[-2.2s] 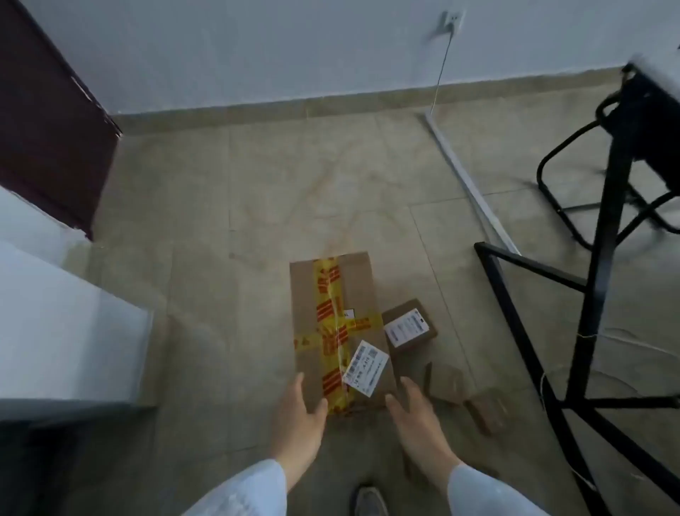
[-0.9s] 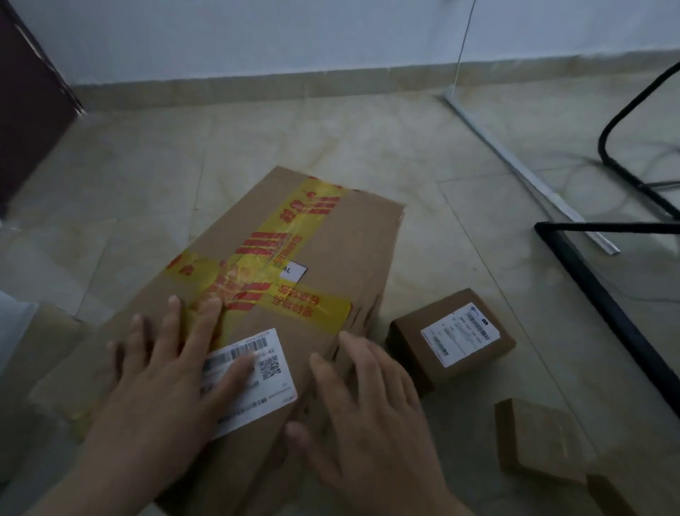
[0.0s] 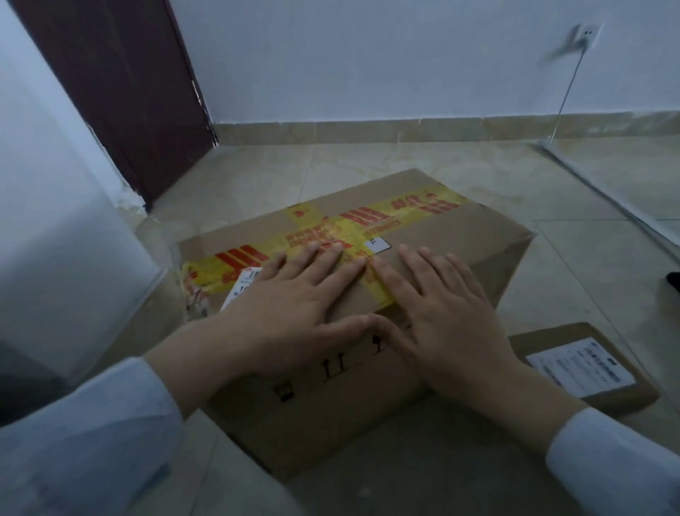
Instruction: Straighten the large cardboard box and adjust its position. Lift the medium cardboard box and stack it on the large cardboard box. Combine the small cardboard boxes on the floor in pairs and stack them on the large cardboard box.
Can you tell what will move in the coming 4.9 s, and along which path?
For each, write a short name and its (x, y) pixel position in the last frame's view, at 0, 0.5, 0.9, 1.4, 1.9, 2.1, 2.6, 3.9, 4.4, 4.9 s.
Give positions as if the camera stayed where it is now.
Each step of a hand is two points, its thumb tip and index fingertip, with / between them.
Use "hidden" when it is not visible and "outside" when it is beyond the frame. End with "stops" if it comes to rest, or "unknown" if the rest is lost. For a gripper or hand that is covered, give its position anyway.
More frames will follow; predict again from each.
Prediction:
large cardboard box with yellow tape: (351, 309) (380, 321) stops
medium cardboard box with white label: (579, 372) (579, 372) (556, 366) outside (480, 102) (409, 177) (395, 173) hidden hidden (409, 177)
left hand: (372, 318)/(369, 244) (549, 404)/(531, 341) (563, 392)/(505, 338) outside/(605, 249) (462, 68)/(390, 25) (387, 145)/(339, 123) (384, 128)/(354, 112) outside outside outside
right hand: (366, 310)/(375, 256) (565, 341)/(580, 311) (569, 366)/(596, 337) outside (494, 40)/outside (417, 130)/(461, 103) (418, 119)/(432, 96) outside outside outside

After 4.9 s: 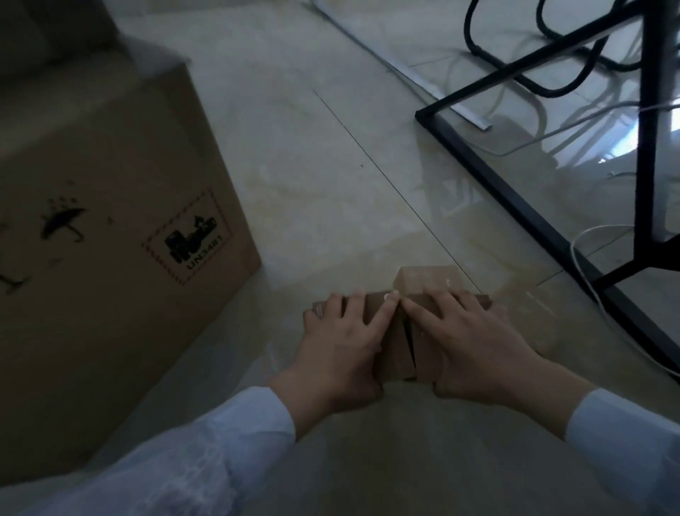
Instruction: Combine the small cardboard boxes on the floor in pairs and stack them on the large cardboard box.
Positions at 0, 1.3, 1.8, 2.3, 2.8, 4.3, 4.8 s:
small brown box with white dots: (363, 335) outside outside outside outside stops
small brown box with white dots: (446, 335) outside outside hidden hidden hidden hidden
small tan box with white lettering: (427, 280) (427, 280) (427, 280) (427, 280) (427, 280) (428, 288) (340, 155)
small tan box with white lettering: hidden hidden hidden hidden hidden (499, 290) (458, 132)
left hand: (380, 372)/(397, 281) outside outside outside unknown

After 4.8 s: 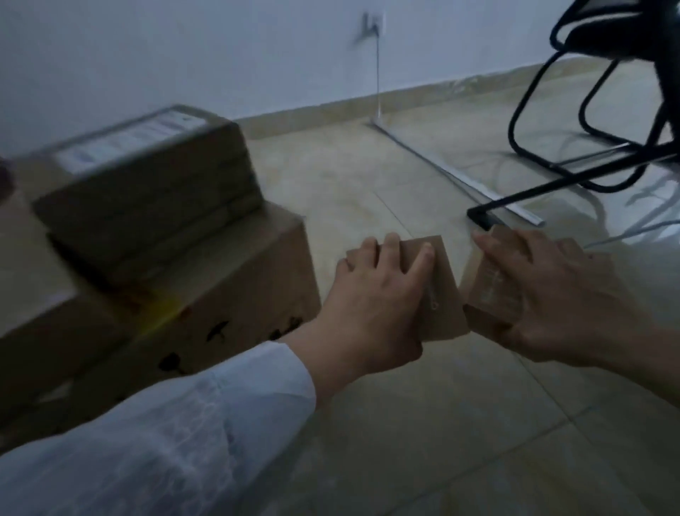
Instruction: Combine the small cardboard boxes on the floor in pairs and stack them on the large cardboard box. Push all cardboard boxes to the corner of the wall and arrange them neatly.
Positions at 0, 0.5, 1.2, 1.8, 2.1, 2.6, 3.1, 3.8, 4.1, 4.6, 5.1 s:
large cardboard box with yellow tape: (197, 319) (197, 319) (197, 319) (197, 319) (197, 319) (197, 319) (197, 319) (197, 319) (197, 319) (197, 319) (165, 375)
medium cardboard box with white label: (143, 191) (143, 191) (143, 191) (143, 191) (143, 191) (143, 191) (143, 191) (143, 191) (143, 191) (143, 191) (162, 179)
small brown box with white dots: (53, 351) (53, 351) (53, 351) (53, 351) (53, 351) (53, 351) (53, 351) (53, 351) (53, 351) (53, 351) (88, 360)
small tan box with white lettering: (414, 289) hidden outside outside outside outside outside outside outside outside outside
small tan box with white lettering: (510, 287) (71, 77) outside outside outside outside outside outside outside outside outside
left hand: (420, 337)/(428, 236) outside outside outside outside outside outside outside outside (123, 157)/(111, 127) (211, 317)/(205, 252)
right hand: (476, 333)/(471, 230) outside outside outside outside outside outside outside (20, 158)/(72, 132) (205, 249)/(226, 221) (213, 276)/(232, 235)

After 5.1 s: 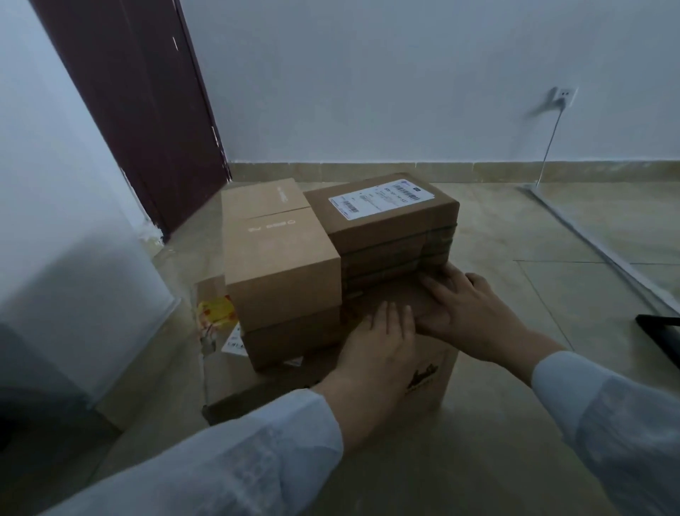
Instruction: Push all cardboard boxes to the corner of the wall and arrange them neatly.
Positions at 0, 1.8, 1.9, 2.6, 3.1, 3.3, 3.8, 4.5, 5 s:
large cardboard box with yellow tape: (329, 372) (156, 443) (155, 444) (119, 496) outside outside outside outside outside
medium cardboard box with white label: (382, 229) (219, 251) (215, 252) (163, 290) (92, 324) (34, 346) outside outside outside
small brown box with white dots: (291, 340) (114, 420) (103, 424) outside outside outside outside outside outside
small tan box with white lettering: (266, 200) (22, 259) (15, 260) outside outside outside outside outside outside
small tan box with white lettering: (282, 264) (91, 333) (77, 335) outside outside outside outside outside outside
left hand: (400, 349)/(407, 296) (215, 353)/(234, 376) (219, 352)/(231, 369) (168, 454)/(187, 425) outside/(103, 465) outside/(30, 493) outside outside outside
right hand: (407, 316)/(413, 282) (241, 348)/(255, 300) (243, 350)/(259, 305) (205, 397)/(232, 370) (113, 454)/(165, 414) (43, 499)/(110, 440) outside outside outside

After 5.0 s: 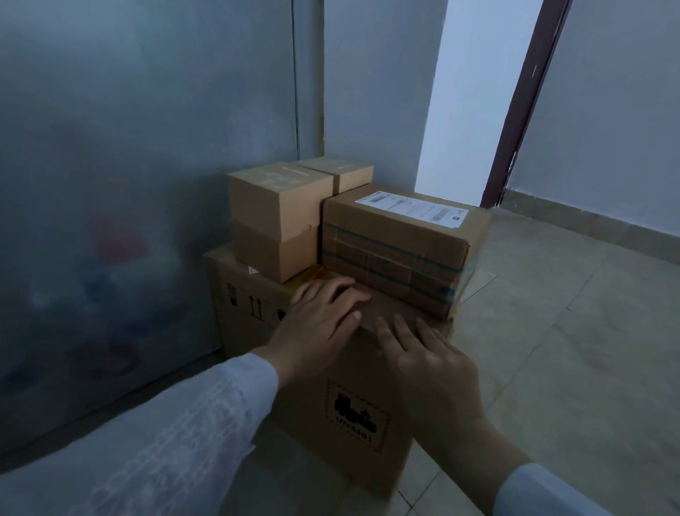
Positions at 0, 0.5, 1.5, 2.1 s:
large cardboard box with yellow tape: (324, 351) (323, 354) (350, 363) (350, 362)
medium cardboard box with white label: (404, 245) (398, 253) (431, 260) (422, 255)
small brown box with white dots: (273, 252) (266, 259) (302, 246) (299, 245)
small tan box with white lettering: (337, 172) (329, 174) (375, 177) (370, 175)
small tan box with white lettering: (279, 199) (270, 205) (310, 197) (306, 195)
left hand: (360, 307)/(370, 291) (342, 309)/(303, 287) (346, 290)/(302, 263) (362, 296)/(360, 265)
right hand: (389, 350)/(388, 326) (386, 361)/(387, 338) (391, 372)/(382, 341) (376, 359)/(374, 331)

